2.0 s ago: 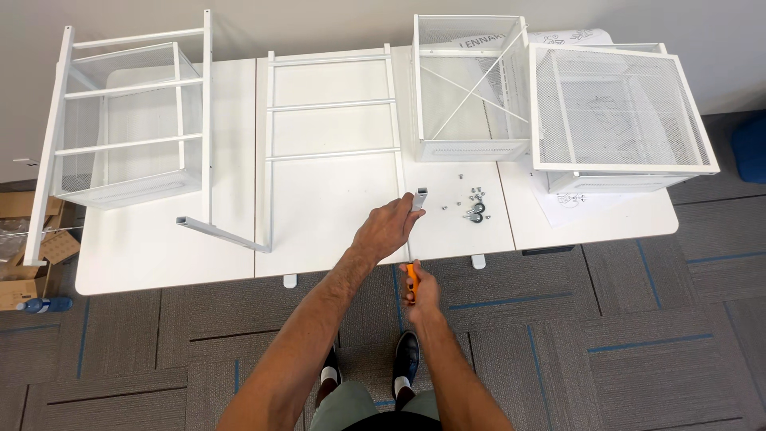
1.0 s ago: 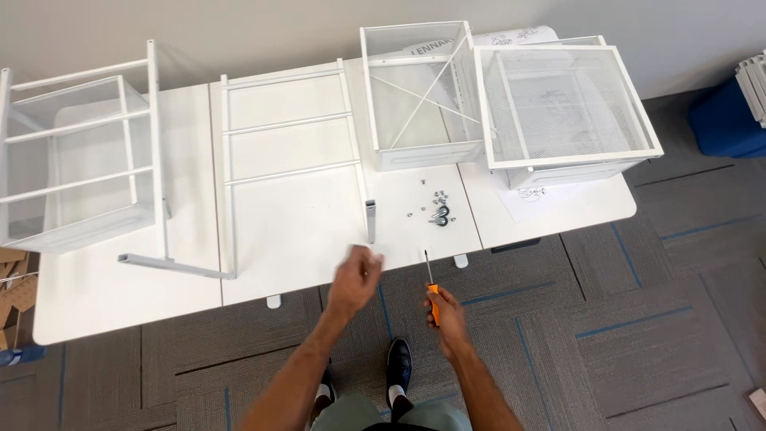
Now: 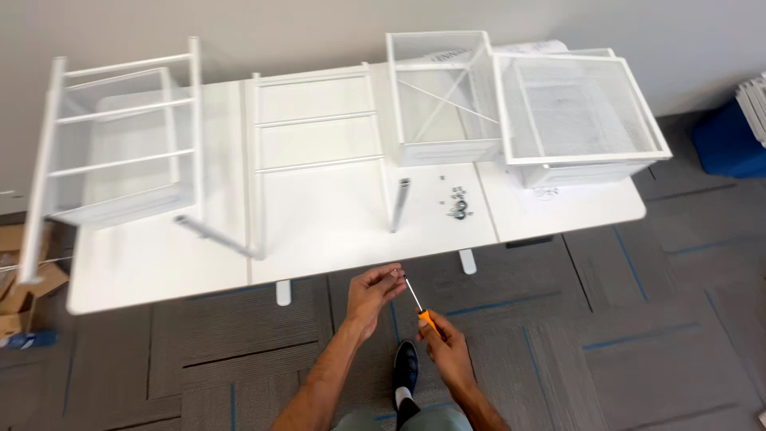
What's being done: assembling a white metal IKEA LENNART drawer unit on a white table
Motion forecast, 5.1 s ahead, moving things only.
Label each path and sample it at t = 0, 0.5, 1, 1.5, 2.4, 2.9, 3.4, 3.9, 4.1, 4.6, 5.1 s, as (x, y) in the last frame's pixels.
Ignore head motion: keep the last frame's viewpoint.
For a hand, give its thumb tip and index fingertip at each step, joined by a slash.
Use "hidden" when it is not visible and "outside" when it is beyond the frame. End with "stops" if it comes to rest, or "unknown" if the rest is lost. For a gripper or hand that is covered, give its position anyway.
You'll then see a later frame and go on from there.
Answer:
orange-handled screwdriver: (424, 315) (305, 383) (280, 393) (291, 339) (261, 321) (283, 327) (267, 306) (264, 300) (262, 298) (262, 297) (267, 303)
small silver screw: (400, 273) (250, 362) (216, 377) (241, 314) (215, 287) (252, 287) (240, 270) (240, 263) (240, 261) (241, 261) (247, 265)
left hand: (398, 275)/(399, 265) (264, 341)/(275, 331) (238, 352)/(247, 343) (253, 304)/(267, 295) (242, 295)/(252, 286) (229, 241)/(219, 214) (237, 234)/(239, 226) (237, 235)/(239, 227) (236, 235)/(238, 226) (237, 235)/(238, 227) (244, 241)/(245, 234)
right hand: (424, 321)/(416, 309) (300, 394)/(298, 372) (275, 407)/(273, 386) (286, 348)/(287, 340) (255, 330)/(257, 325) (281, 333)/(282, 327) (262, 313)/(270, 310) (258, 306)/(266, 304) (257, 304)/(265, 303) (256, 303)/(264, 300) (261, 307)/(268, 304)

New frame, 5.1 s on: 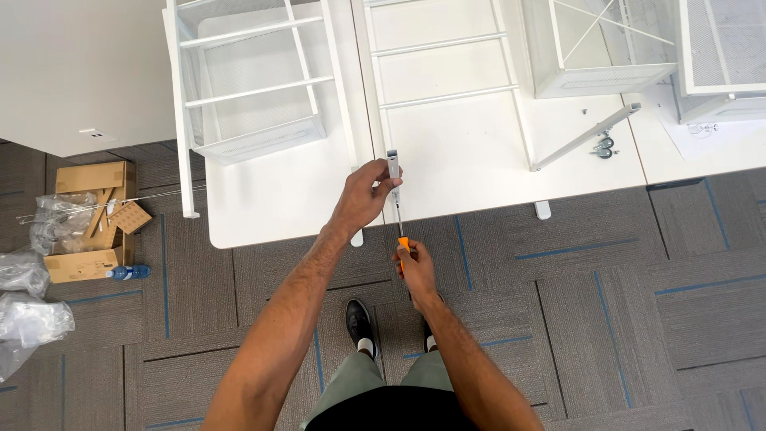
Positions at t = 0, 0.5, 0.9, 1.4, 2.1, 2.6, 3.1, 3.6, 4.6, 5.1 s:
right hand: (401, 246)/(401, 244) (406, 247)/(400, 246) (418, 242)/(398, 250) (416, 247)/(394, 249) (410, 245)/(404, 253) (422, 239)/(411, 254) (422, 241)/(402, 251) (421, 243)/(405, 252) (399, 241)/(407, 247) (408, 237)/(402, 247)

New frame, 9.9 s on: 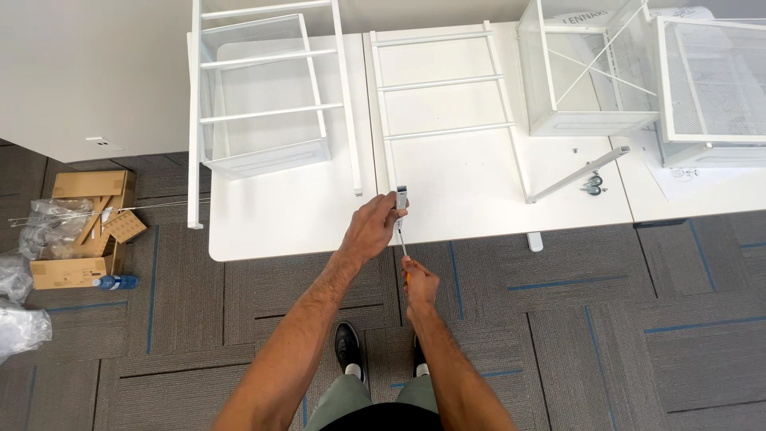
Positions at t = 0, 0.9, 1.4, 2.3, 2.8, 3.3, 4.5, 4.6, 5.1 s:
orange-handled screwdriver: (406, 261) (592, 232) (598, 191) (638, 191) (654, 169) (659, 175) (571, 242) (545, 234) (402, 146)
left hand: (399, 210)/(399, 200) (398, 219)/(398, 192) (405, 216)/(405, 210) (404, 233)/(392, 214) (408, 234)/(406, 234) (408, 227)/(407, 228) (300, 247)/(302, 246) (251, 250)/(255, 250) (182, 196)/(175, 195)
right hand: (405, 260)/(402, 260) (561, 225)/(572, 225) (572, 180)/(579, 174) (592, 194)/(601, 164) (610, 172)/(613, 164) (609, 174)/(615, 158) (559, 233)/(556, 247) (527, 227)/(523, 238) (389, 156)/(389, 155)

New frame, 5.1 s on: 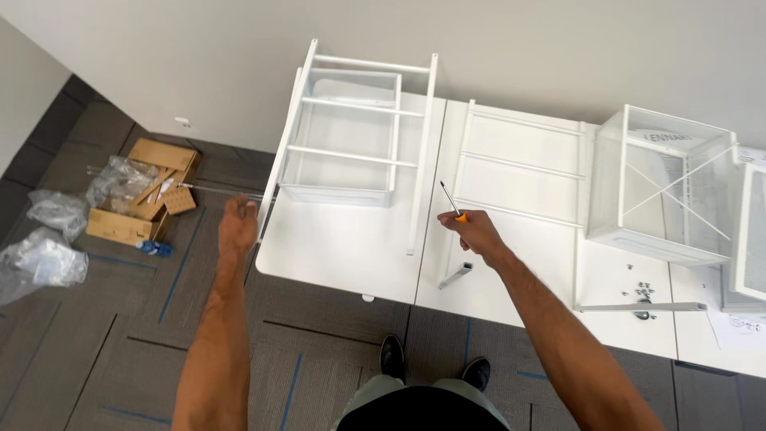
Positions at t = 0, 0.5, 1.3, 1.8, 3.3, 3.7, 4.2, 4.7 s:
orange-handled screwdriver: (458, 214) (435, 220) (580, 224) (737, 280) (731, 268) (715, 270) (707, 267) (707, 268)
white ladder-like side frame: (357, 134) (356, 132) (452, 64) (609, 81) (597, 120) (588, 126) stops
left hand: (248, 203)/(242, 198) (268, 202)/(274, 204) (330, 209)/(343, 205) (456, 209)/(458, 200) (479, 207)/(475, 204) (476, 205)/(471, 202) (488, 204)/(480, 203) (483, 206)/(484, 204)
right hand: (444, 220)/(443, 218) (411, 228)/(423, 219) (554, 227)/(548, 207) (715, 276)/(705, 250) (711, 258)/(698, 242) (698, 258)/(686, 244) (684, 261)/(677, 245) (686, 259)/(677, 243)

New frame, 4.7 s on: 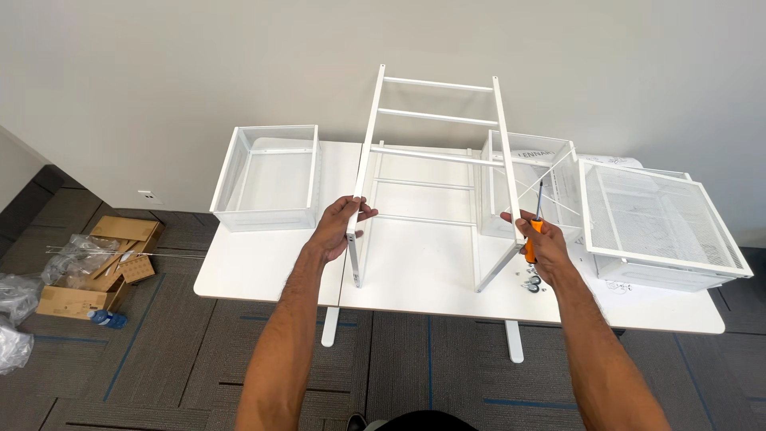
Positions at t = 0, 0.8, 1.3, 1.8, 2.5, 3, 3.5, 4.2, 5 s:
orange-handled screwdriver: (535, 224) (536, 227) (534, 236) (551, 342) (577, 359) (579, 342) (503, 386) (494, 377) (513, 326)
small silver screw: hidden hidden hidden hidden hidden (538, 303) (472, 332) (477, 321) (504, 279)
left hand: (359, 197)/(366, 199) (360, 205)/(368, 206) (357, 204)/(366, 206) (322, 305)/(331, 308) (512, 286)/(509, 278) (532, 295)/(531, 295) (467, 329)/(469, 324) (475, 317)/(481, 313) (507, 275)/(511, 277)
right hand: (516, 219)/(515, 212) (517, 221)/(517, 214) (520, 222)/(517, 219) (548, 341)/(549, 328) (581, 362)/(574, 361) (581, 348)/(576, 342) (498, 398)/(504, 379) (486, 394)/(496, 376) (519, 340)/(511, 326)

